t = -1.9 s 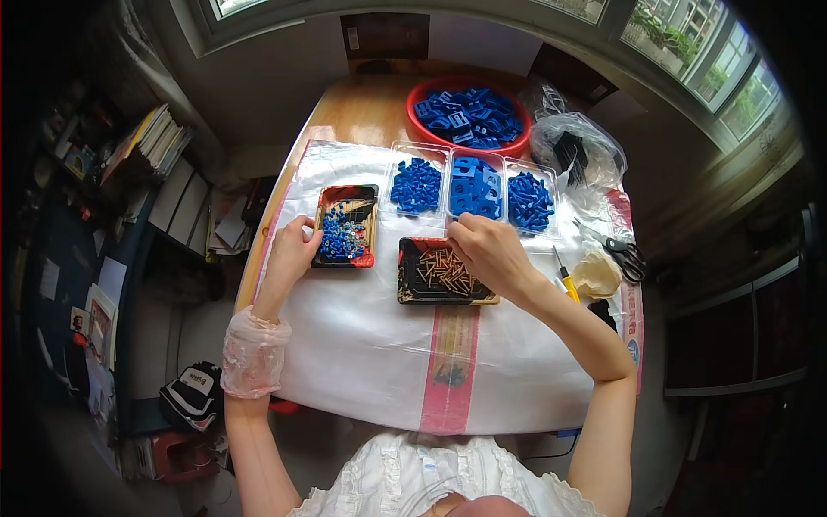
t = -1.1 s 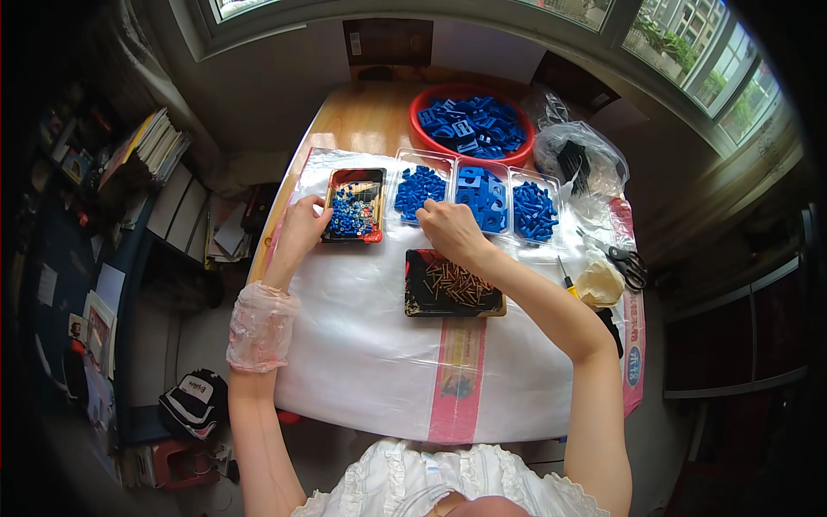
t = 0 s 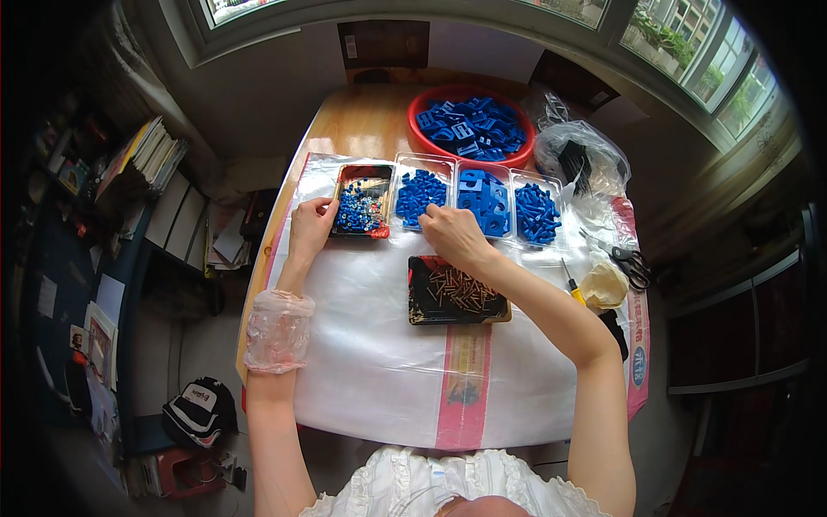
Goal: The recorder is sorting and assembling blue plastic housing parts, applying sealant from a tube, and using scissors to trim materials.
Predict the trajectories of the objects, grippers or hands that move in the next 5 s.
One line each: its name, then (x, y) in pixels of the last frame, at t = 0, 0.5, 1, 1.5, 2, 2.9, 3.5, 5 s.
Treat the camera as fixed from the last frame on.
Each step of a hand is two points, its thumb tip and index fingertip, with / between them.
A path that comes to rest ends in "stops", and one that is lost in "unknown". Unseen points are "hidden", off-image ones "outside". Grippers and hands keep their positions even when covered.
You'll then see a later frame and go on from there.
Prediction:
black tray of small blue and metal parts: (363, 202) (360, 201) (360, 199) (354, 200) (390, 208) (402, 219) (332, 214) (346, 269)
clear tub of small blue plastic pieces: (423, 194) (420, 193) (420, 195) (414, 188) (428, 159) (420, 176) (422, 187) (421, 195)
left hand: (336, 201)/(331, 200) (333, 204)/(330, 199) (331, 204)/(330, 201) (325, 205)/(324, 201) (363, 212)/(362, 208) (382, 206)/(382, 200) (305, 228)/(307, 225) (318, 287)/(314, 280)
right hand: (433, 231)/(431, 228) (429, 231)/(428, 229) (429, 230)/(427, 228) (423, 225)/(422, 225) (441, 199)/(438, 199) (433, 212)/(433, 211) (431, 220)/(429, 221) (467, 266)/(469, 260)

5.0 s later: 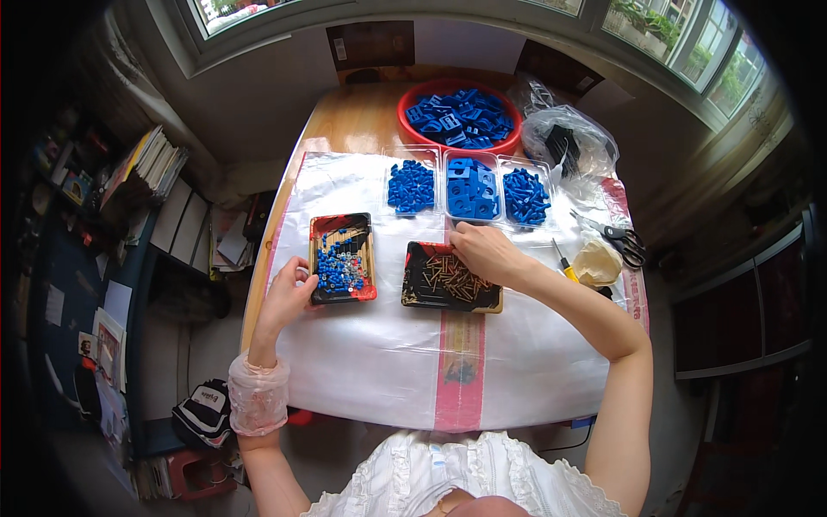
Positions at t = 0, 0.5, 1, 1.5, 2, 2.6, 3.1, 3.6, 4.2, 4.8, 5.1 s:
black tray of copper screws: (451, 277) (457, 298) (383, 258) (353, 264) (349, 265) (324, 203) (351, 188) stops
left hand: (317, 277)/(313, 270) (320, 285)/(319, 278) (324, 287)/(324, 271) (315, 283)/(322, 271) (327, 287)/(322, 273) (303, 219)/(300, 207) (327, 199)/(326, 199) (331, 197)/(329, 188) (330, 189)/(319, 185) (327, 193)/(317, 185) (337, 194)/(324, 190)
right hand: (460, 250)/(461, 244) (477, 273)/(476, 275) (410, 240)/(414, 249) (376, 248)/(382, 258) (371, 251)/(381, 242) (496, 337)/(490, 328) (509, 346)/(504, 339) (508, 340)/(502, 333) (502, 341)/(498, 337) (585, 215)/(585, 214) (547, 169)/(562, 170)

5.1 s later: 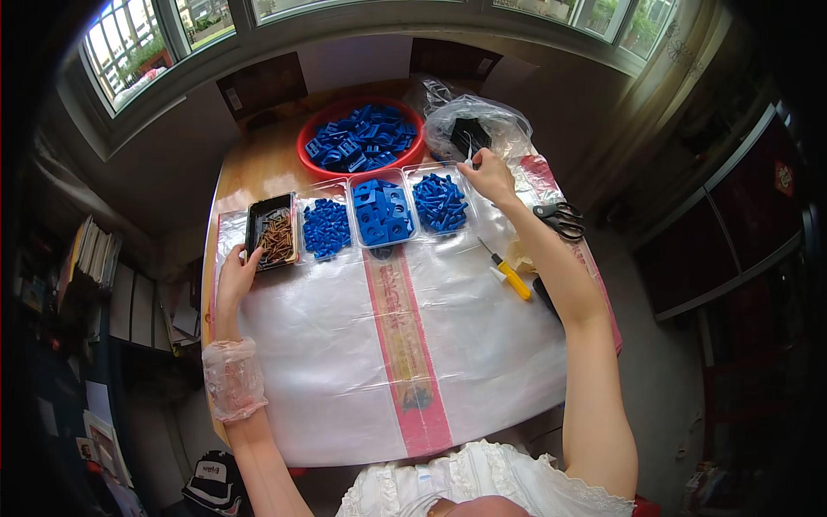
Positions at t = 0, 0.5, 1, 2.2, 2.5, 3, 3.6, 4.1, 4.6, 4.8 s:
black tray of copper screws: (271, 233) (271, 233) (272, 232) (296, 224) (295, 223) (295, 221) (284, 220) (236, 236) (250, 243) (251, 241)
small white sealant bottle with thin nozzle: (469, 162) (505, 163) (548, 183) (545, 183) (545, 184) (544, 184) (539, 180) (542, 177) (535, 178) (535, 178)
left hand: (260, 249)/(249, 247) (260, 246)/(249, 247) (260, 245)/(248, 244) (278, 242)/(267, 241) (275, 237)/(265, 240) (273, 234)/(267, 240) (260, 231)/(253, 236) (215, 254)/(212, 259) (231, 259)/(226, 258) (231, 257)/(224, 252)
right hand: (461, 166)/(478, 162) (498, 168)/(512, 171) (542, 188)/(548, 188) (539, 187)/(541, 182) (539, 186)/(541, 183) (540, 185)/(541, 181) (535, 184)/(536, 179) (537, 178)/(538, 174) (531, 181)/(531, 177) (531, 182)/(532, 177)

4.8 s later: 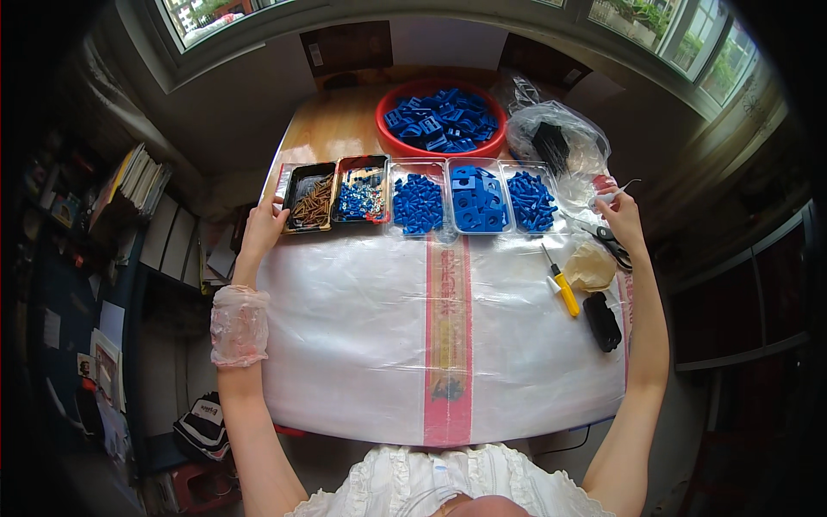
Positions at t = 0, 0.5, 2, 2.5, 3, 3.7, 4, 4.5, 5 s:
small white sealant bottle with thin nozzle: (605, 199) (594, 197) (519, 262) (568, 219) (570, 241) (571, 241) (544, 260) (543, 261) (572, 208)
left hand: (286, 210)/(279, 203) (401, 240)/(388, 216) (467, 321)/(477, 290) (477, 317)/(487, 293) (476, 316)/(484, 298) stops
right hand: (599, 202)/(601, 197) (587, 202)/(590, 194) (511, 272)/(524, 270) (558, 226)/(569, 220) (567, 248)/(579, 247) (568, 243)/(581, 247) (542, 264)/(557, 264) (538, 267)/(551, 258) (568, 214)/(574, 211)

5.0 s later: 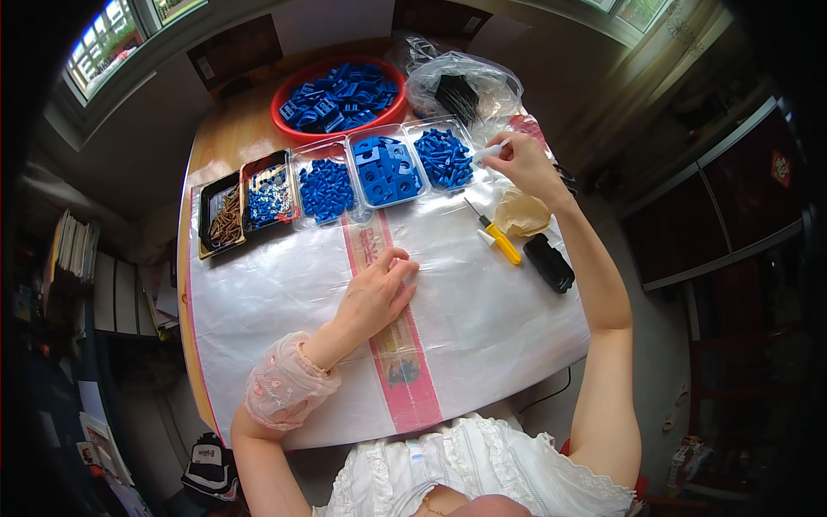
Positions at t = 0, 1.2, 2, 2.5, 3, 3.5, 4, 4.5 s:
small white sealant bottle with thin nozzle: (488, 154) (477, 159) (462, 223) (458, 230) stops
small black plastic box: (549, 262) (549, 262) (549, 262) (549, 262) (547, 254) (558, 162) (515, 148) (515, 148)
black-handled scissors: (563, 181) (563, 181) (563, 181) (563, 181) (563, 181) (563, 181) (563, 181) (543, 176)
right hand: (485, 162)/(492, 157) (475, 163)/(484, 158) (456, 232)/(471, 207) (533, 221)/(539, 211) (542, 268)/(562, 237) (562, 179)/(566, 147) (540, 164)/(531, 141) (555, 194)/(550, 173)

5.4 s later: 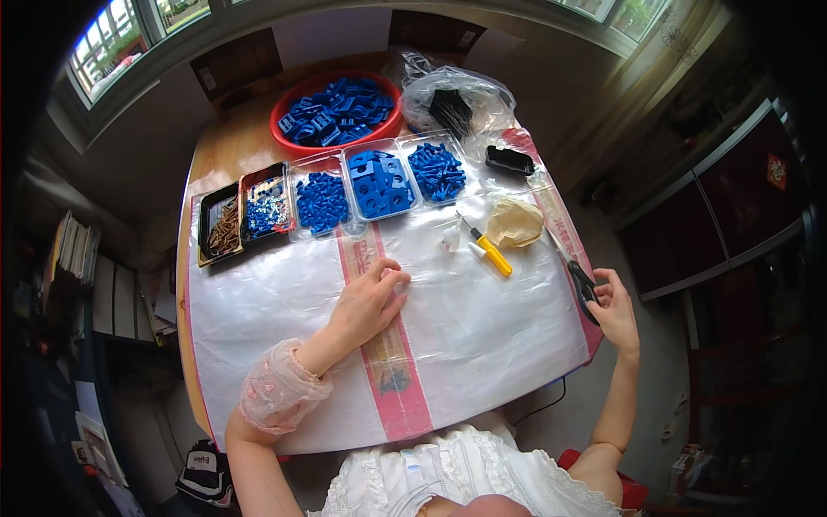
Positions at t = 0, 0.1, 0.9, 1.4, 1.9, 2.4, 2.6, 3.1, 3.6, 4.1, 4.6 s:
black-handled scissors: (578, 275) (568, 285) (558, 290) stops
handful of blue plastic housings: hidden hidden hidden hidden (331, 121) (324, 111) (312, 110) (370, 273) (369, 282) (365, 281) (361, 285)
left hand: (403, 299)/(405, 283) (401, 298)/(404, 281) (309, 140)/(304, 112) (345, 140)/(330, 108) (343, 129)/(333, 106) (333, 108)/(323, 96) (324, 116)/(315, 104) (385, 290)/(376, 265) (369, 313)/(346, 265) (328, 298)/(324, 268) (343, 309)/(342, 283)
right hand: (590, 301)/(595, 273) (581, 312)/(587, 282) (473, 303)/(469, 296) (465, 314)/(457, 306) (461, 317)/(453, 312) (456, 322)/(449, 315) (451, 322)/(444, 315) (443, 324)/(437, 321) (417, 291)/(408, 268) (416, 294)/(407, 273) (404, 309)/(389, 294)

